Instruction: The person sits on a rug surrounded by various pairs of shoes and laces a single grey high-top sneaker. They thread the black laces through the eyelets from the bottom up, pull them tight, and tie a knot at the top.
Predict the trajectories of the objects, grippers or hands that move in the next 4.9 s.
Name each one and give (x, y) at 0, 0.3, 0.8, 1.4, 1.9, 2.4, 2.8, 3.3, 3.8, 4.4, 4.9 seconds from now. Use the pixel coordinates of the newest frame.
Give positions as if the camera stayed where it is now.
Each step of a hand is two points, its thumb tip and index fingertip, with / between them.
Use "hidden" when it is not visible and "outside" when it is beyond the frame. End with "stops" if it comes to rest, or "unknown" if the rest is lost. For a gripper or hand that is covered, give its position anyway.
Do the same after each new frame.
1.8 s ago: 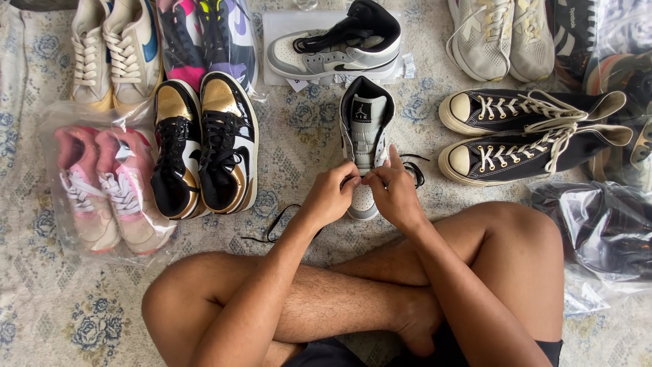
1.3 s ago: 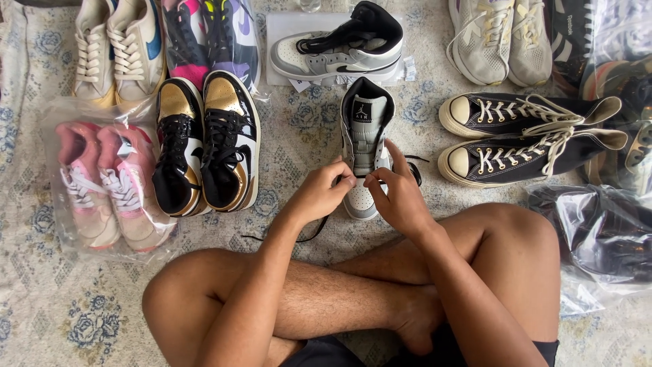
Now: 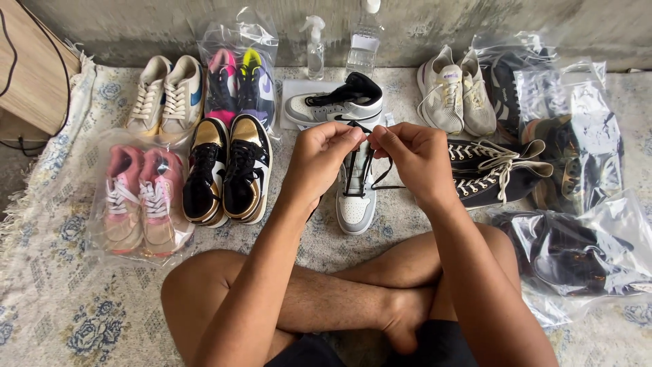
black shoelace: (364, 163) (367, 167) (368, 173) (381, 174) (382, 163) (381, 158) (363, 212) (348, 196) (347, 200) (346, 200) (327, 191)
left hand: (362, 130)/(366, 136) (370, 127)/(373, 135) (389, 98)/(394, 106) (390, 84)/(394, 78) (405, 70)/(409, 72) (403, 53)/(413, 58) (351, 69)/(360, 63) (306, 192)/(297, 181) (334, 206)/(330, 210) (336, 206)/(333, 211) (343, 205)/(334, 204)
right hand: (376, 126)/(370, 141) (381, 127)/(374, 139) (405, 93)/(393, 105) (416, 83)/(408, 93) (428, 61)/(418, 71) (426, 50)/(419, 60) (455, 60)/(445, 79) (376, 185)/(376, 171) (362, 202)/(367, 202) (372, 211)/(381, 221) (280, 141)/(271, 114)

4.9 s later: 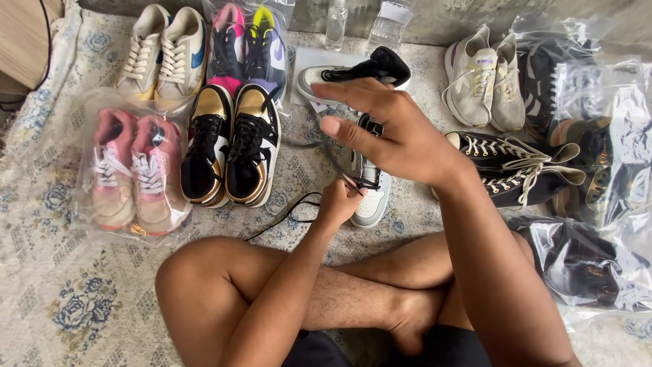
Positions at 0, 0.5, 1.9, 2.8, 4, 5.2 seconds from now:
black shoelace: (357, 181) (358, 186) (371, 189) (366, 187) (373, 189) (370, 184)
left hand: (364, 191)/(354, 190) (361, 205)/(359, 211) (361, 187)/(360, 186) (329, 183)/(325, 186) (319, 167)/(318, 169) (330, 162)/(329, 164)
right hand: (327, 129)/(315, 92) (379, 199)/(374, 219) (383, 191)/(381, 187) (396, 187)/(398, 186) (467, 214)/(466, 204) (399, 246)/(398, 246)

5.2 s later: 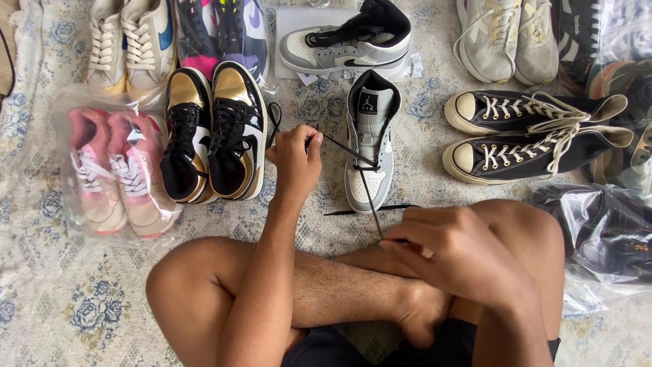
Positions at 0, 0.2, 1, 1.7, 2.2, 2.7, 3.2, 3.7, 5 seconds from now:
left hand: (320, 138)/(319, 140) (311, 143)/(312, 147) (298, 164)/(308, 170) (313, 141)/(315, 142) (322, 137)/(324, 141) (326, 138)/(325, 144) (340, 162)/(336, 168) (346, 165)/(341, 171) (350, 173)/(346, 177)
right hand: (394, 247)/(393, 247) (413, 232)/(406, 230) (509, 161)/(517, 154) (388, 178)/(390, 158) (366, 194)/(371, 192) (366, 176)/(359, 149) (394, 147)/(394, 184) (413, 175)/(409, 187) (416, 178)/(418, 182)

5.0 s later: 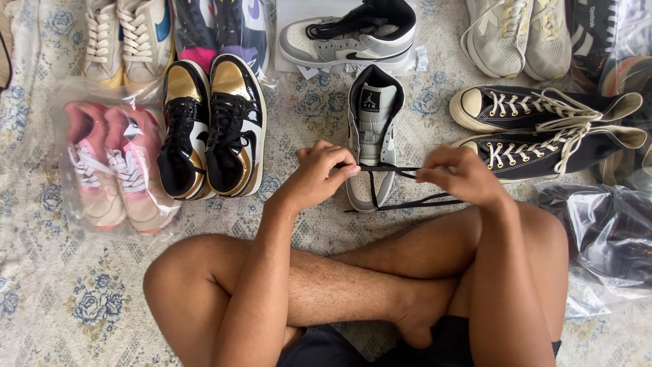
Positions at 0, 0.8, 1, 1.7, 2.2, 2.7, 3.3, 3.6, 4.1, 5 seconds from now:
black shoelace: (379, 169) (380, 169) (377, 171) (371, 164) (362, 176) (349, 181) (343, 189) (358, 183) (371, 169) (365, 184)
left hand: (354, 170)/(349, 174) (359, 170)/(355, 175) (360, 171)/(358, 178) (316, 130)/(322, 140) (147, 119)/(162, 122) (25, 160)/(38, 159) (69, 142)/(70, 116) (148, 132)/(165, 146) (201, 130)/(208, 144) (244, 123)/(244, 129)
right hand: (421, 178)/(424, 182) (409, 181)/(407, 183) (410, 186)/(399, 181) (395, 178)/(392, 184) (411, 196)/(407, 193) (394, 201)/(390, 187) (431, 219)/(430, 216) (518, 215)/(499, 222) (592, 160)/(570, 202) (432, 177)/(436, 172)

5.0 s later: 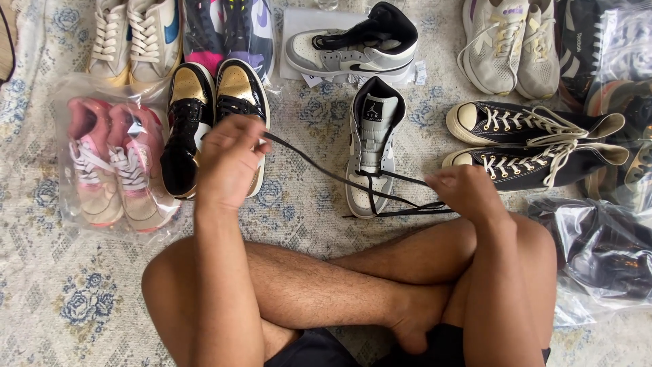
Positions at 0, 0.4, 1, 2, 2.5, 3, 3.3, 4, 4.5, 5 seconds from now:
black shoelace: (367, 188) (375, 193) (376, 198) (366, 191) (366, 192) (366, 193) (367, 196) (371, 197) (369, 190) (379, 169)
left hand: (254, 123)/(253, 129) (371, 176)/(363, 177) (366, 174)/(373, 172) (355, 165)/(354, 159) (356, 168)/(355, 160) (354, 168)/(350, 163) (350, 169)/(351, 164) (362, 163)/(356, 165) (352, 160)/(352, 164) (352, 160)/(353, 161)
right hand: (430, 183)/(433, 179) (366, 190)/(360, 192) (374, 181)/(373, 193) (381, 173)/(369, 163) (379, 174)/(367, 162) (375, 172)/(366, 162) (373, 172)/(365, 164) (371, 171)/(362, 164) (376, 170)/(370, 166) (432, 169)/(427, 164)

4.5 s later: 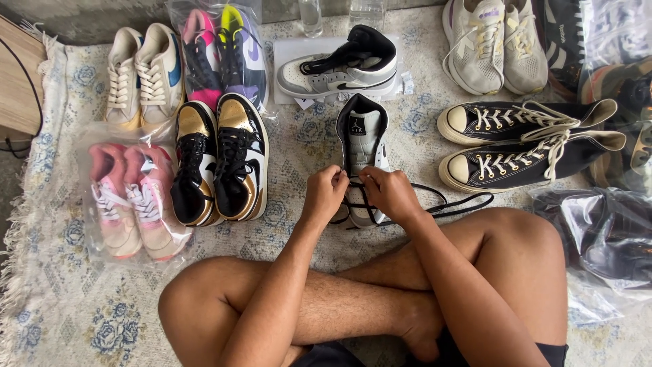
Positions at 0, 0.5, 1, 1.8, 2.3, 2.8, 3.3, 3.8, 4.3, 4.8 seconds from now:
black shoelace: (362, 199) (369, 178) (371, 178) (359, 176) (361, 175) (365, 176) (371, 175) (368, 178) (355, 179) (352, 178)
left hand: (342, 171)/(343, 175) (342, 172)/(344, 172) (346, 175)/(343, 170) (298, 169)/(298, 174) (256, 148)/(259, 136) (277, 156)/(269, 139) (305, 164)/(297, 147) (301, 154)/(296, 139) (313, 154)/(301, 128) (314, 157)/(303, 127)
right hand: (366, 179)/(360, 176) (421, 173)/(416, 168) (413, 173)/(418, 158) (381, 169)/(378, 166) (406, 173)/(404, 169) (424, 177)/(422, 172) (478, 174)/(478, 168) (475, 180)/(475, 179) (369, 174)/(367, 167) (363, 174)/(366, 172)

